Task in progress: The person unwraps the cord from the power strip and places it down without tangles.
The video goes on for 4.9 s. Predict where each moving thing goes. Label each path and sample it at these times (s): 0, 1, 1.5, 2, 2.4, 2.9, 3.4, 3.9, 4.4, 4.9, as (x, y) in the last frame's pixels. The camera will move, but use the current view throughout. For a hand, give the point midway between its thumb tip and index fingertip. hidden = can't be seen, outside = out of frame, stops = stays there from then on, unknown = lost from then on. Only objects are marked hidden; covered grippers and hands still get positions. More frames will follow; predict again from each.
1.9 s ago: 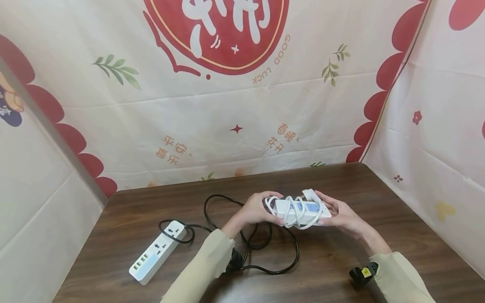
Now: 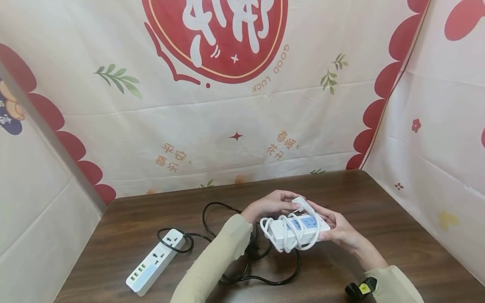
white power strip with blue sockets and white cord: (299, 229) (314, 217) (317, 215) (319, 216) (320, 218) (324, 219) (324, 219) (322, 215) (318, 214) (316, 214)
left hand: (309, 203) (276, 198) (255, 206) (239, 213) (221, 217) (209, 219) (197, 222) (184, 236) (194, 237) (246, 217)
right hand: (319, 218) (335, 213) (338, 213) (341, 213) (341, 214) (345, 215) (345, 214) (342, 211) (338, 210) (337, 210)

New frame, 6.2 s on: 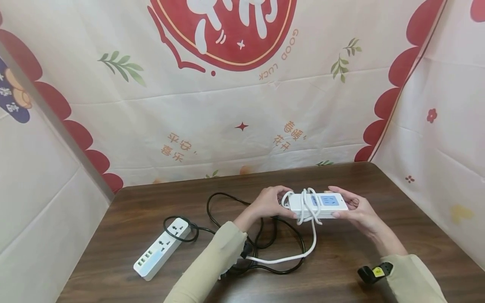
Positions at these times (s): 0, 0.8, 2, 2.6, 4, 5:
white power strip with blue sockets and white cord: (318, 205) (317, 208) (319, 206) (320, 211) (328, 204) (336, 210)
left hand: (302, 204) (296, 192) (314, 202) (307, 196) (265, 206) (236, 203)
right hand: (339, 202) (339, 208) (341, 205) (340, 210) (349, 203) (357, 208)

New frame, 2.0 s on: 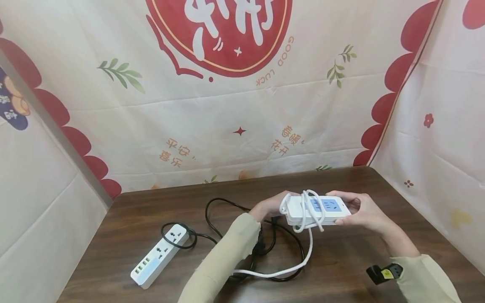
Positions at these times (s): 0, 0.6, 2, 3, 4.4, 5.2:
white power strip with blue sockets and white cord: (318, 210) (318, 215) (326, 208) (334, 214) (345, 215) (341, 216)
left hand: (312, 207) (305, 200) (262, 210) (233, 208) (184, 202) (174, 211)
right hand: (339, 209) (338, 214) (347, 207) (356, 212) (367, 215) (362, 216)

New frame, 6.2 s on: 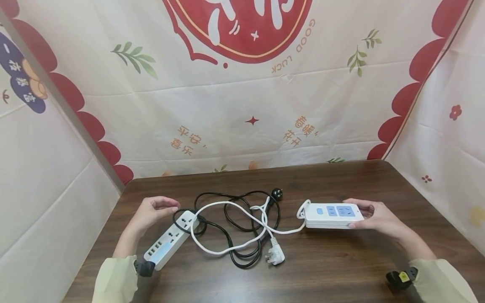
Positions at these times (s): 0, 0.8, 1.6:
white power strip with blue sockets and white cord: (333, 215) (324, 221) (324, 224)
left hand: (186, 207) (179, 213) (179, 216)
right hand: (355, 213) (345, 219) (343, 224)

